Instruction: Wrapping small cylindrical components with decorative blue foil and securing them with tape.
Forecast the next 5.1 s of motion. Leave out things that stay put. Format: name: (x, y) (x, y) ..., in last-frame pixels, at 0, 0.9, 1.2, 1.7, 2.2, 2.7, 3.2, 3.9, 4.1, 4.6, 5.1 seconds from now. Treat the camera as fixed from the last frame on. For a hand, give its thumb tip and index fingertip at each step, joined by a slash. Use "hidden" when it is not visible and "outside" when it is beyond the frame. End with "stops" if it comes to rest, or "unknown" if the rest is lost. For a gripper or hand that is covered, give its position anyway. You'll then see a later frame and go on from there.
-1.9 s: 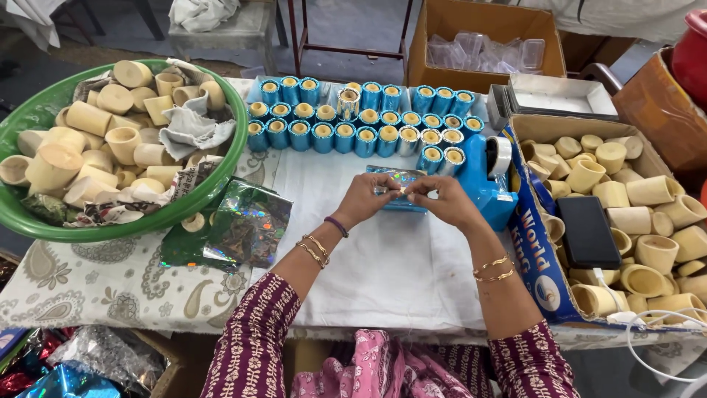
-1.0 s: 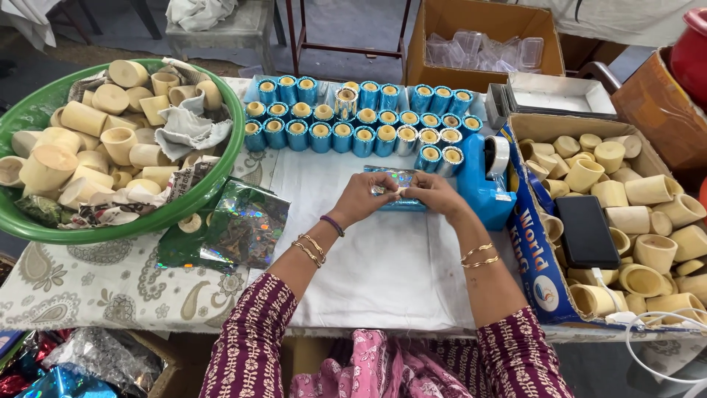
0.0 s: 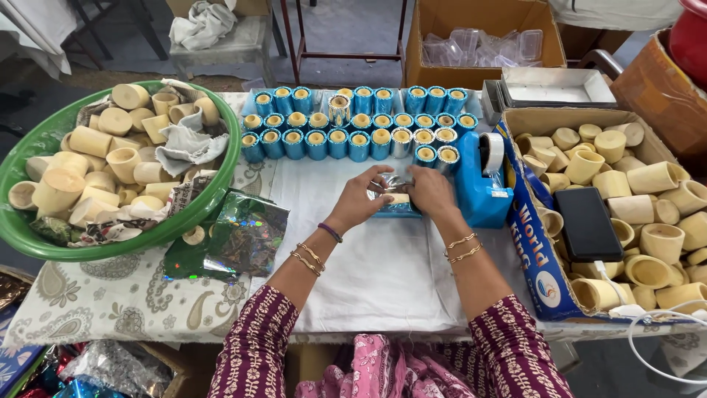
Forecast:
left hand: (392, 200)/(394, 175) (389, 195)/(390, 189) (392, 200)/(379, 150) (395, 203)/(375, 143) (388, 197)/(386, 197) (389, 210)/(388, 196) (388, 208)/(390, 184) (391, 205)/(387, 195) (391, 205)/(387, 194) (382, 189)/(383, 188) (391, 206)/(393, 195)
right hand: (406, 187)/(408, 167) (400, 213)/(391, 177) (410, 173)/(403, 166) (401, 177)/(398, 175) (400, 217)/(394, 186) (402, 211)/(395, 194) (400, 204)/(394, 195) (503, 186)/(508, 172) (423, 207)/(433, 178) (398, 209)/(397, 194) (398, 208)/(399, 170)

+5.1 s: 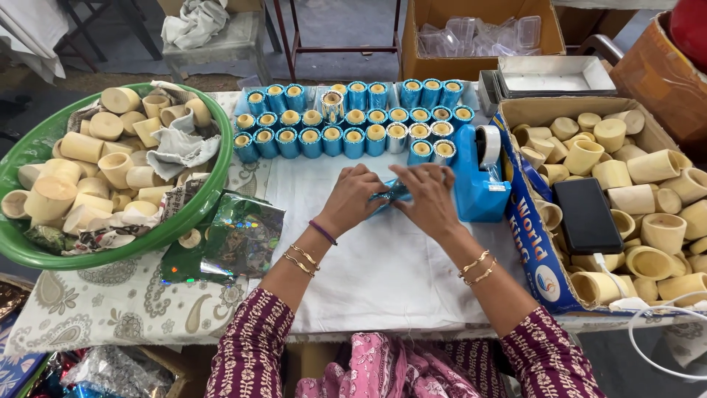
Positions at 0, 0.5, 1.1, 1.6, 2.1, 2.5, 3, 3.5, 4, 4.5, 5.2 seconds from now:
left hand: (385, 203)/(387, 191) (385, 203)/(384, 191) (383, 200)/(384, 192) (383, 193)/(383, 180) (379, 179)/(380, 176) (382, 165)/(381, 164) (384, 173)/(384, 171) (386, 204)/(387, 205) (387, 209)/(386, 201) (384, 208)/(384, 202) (382, 208)/(381, 204)
right hand: (392, 204)/(391, 166) (397, 203)/(393, 187) (389, 208)/(393, 174) (393, 205)/(391, 182) (394, 219)/(387, 198) (399, 213)/(388, 185) (395, 210)/(393, 194) (390, 210)/(393, 176) (394, 202)/(396, 201) (503, 187)/(509, 185) (498, 178)/(503, 182)

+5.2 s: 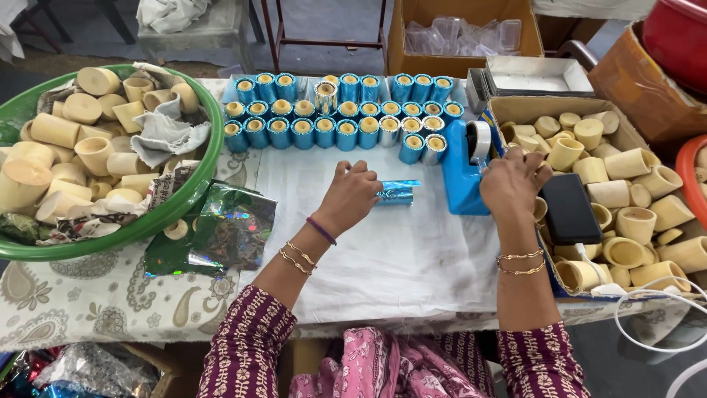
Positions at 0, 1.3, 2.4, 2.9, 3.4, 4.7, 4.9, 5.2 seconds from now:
blue foil wrapper: (394, 192) (386, 192) (390, 191) (391, 163) (379, 176) (377, 183) (370, 196) (373, 182)
pale wooden cylinder: hidden hidden hidden (383, 156) hidden (380, 177) (374, 190) (374, 174)
left hand: (378, 199)/(377, 196) (379, 200)/(376, 196) (378, 199)/(381, 187) (346, 163)/(339, 128) (381, 180)/(376, 165) (366, 222)/(362, 157) (371, 214)/(368, 158) (381, 200)/(371, 167)
right hand: (489, 173)/(493, 177) (389, 190)/(403, 176) (398, 217)/(396, 181) (388, 186)/(411, 144) (379, 196)/(398, 176) (382, 207)/(364, 205) (390, 200)/(358, 195) (391, 196)/(396, 163)

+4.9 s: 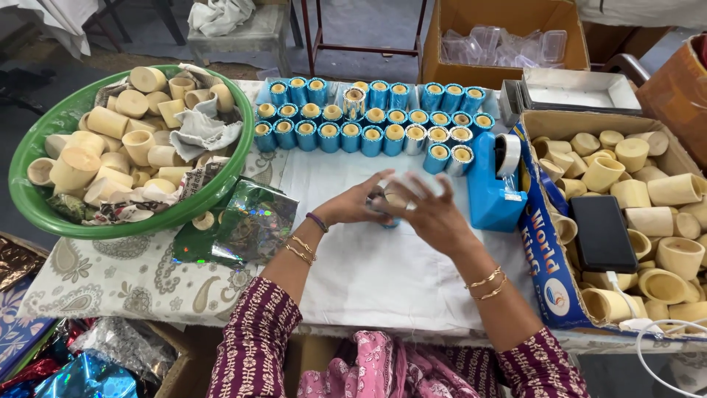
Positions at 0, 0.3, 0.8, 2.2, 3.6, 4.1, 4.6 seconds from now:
blue foil wrapper: (390, 203) (394, 189) (396, 192) (395, 196) stops
pale wooden cylinder: (394, 198) (396, 181) hidden hidden hidden hidden hidden
left hand: (389, 222)/(392, 165) (401, 208)/(394, 174) (396, 194)/(391, 163) (395, 189)/(398, 182) (394, 200)/(394, 203) (400, 202)/(399, 200) (399, 202)/(402, 197)
right hand: (410, 209)/(377, 202) (411, 205)/(420, 172) (398, 200)/(407, 188) (405, 191)/(400, 188) (491, 172)/(486, 166) (416, 198)/(404, 188) (440, 186)/(431, 180)

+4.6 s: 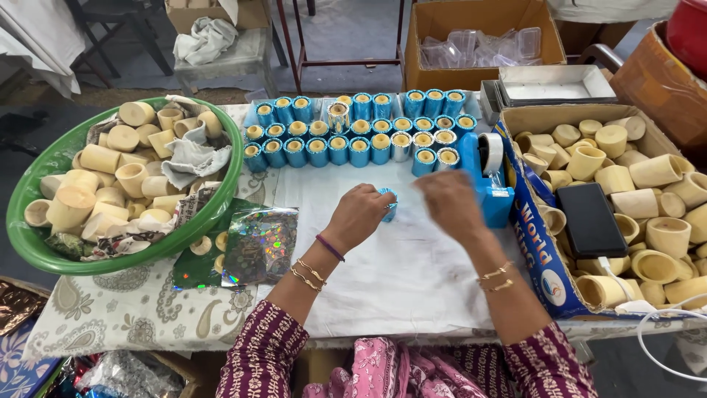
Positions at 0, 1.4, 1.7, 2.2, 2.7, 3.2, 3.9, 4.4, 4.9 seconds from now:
left hand: (388, 209)/(390, 204) (385, 205)/(386, 208) (383, 204)/(390, 204) (384, 205)/(388, 196) (385, 209)/(386, 201) (385, 213)/(385, 213) (377, 194)/(379, 187) (379, 215)/(380, 203) (381, 217)/(378, 205)
right hand: (426, 189)/(417, 185) (505, 208)/(520, 192) (505, 207)/(522, 194) (499, 215)/(517, 201) (400, 189)/(415, 176) (390, 191)/(402, 174) (383, 200)/(398, 181) (395, 192)/(398, 183) (393, 203)/(400, 195)

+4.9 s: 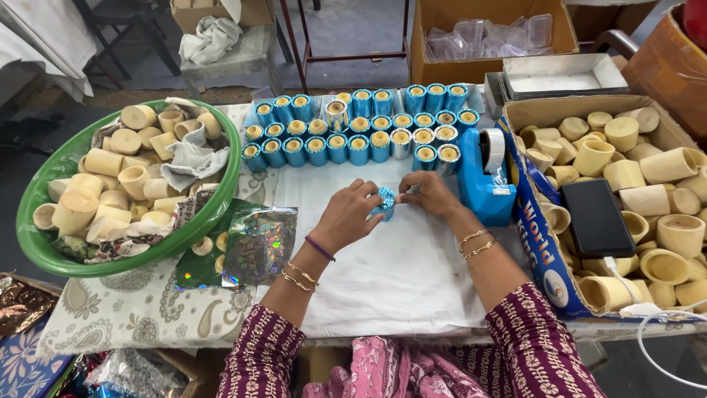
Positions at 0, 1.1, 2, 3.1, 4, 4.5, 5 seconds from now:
small round wooden cap: (202, 245) (202, 245) (202, 245) hidden (211, 258) (190, 258) (378, 200)
left hand: (382, 217)/(379, 205) (365, 195)/(373, 184) (380, 218)/(382, 213) (225, 226)/(226, 225) (215, 271)/(212, 255) (198, 261)/(188, 267) (378, 208)/(374, 203)
right hand: (395, 203)/(402, 194) (399, 226)/(388, 196) (390, 228)/(384, 176) (387, 223)/(381, 185) (385, 231)/(378, 186) (384, 228)/(382, 194) (385, 226)/(384, 201)

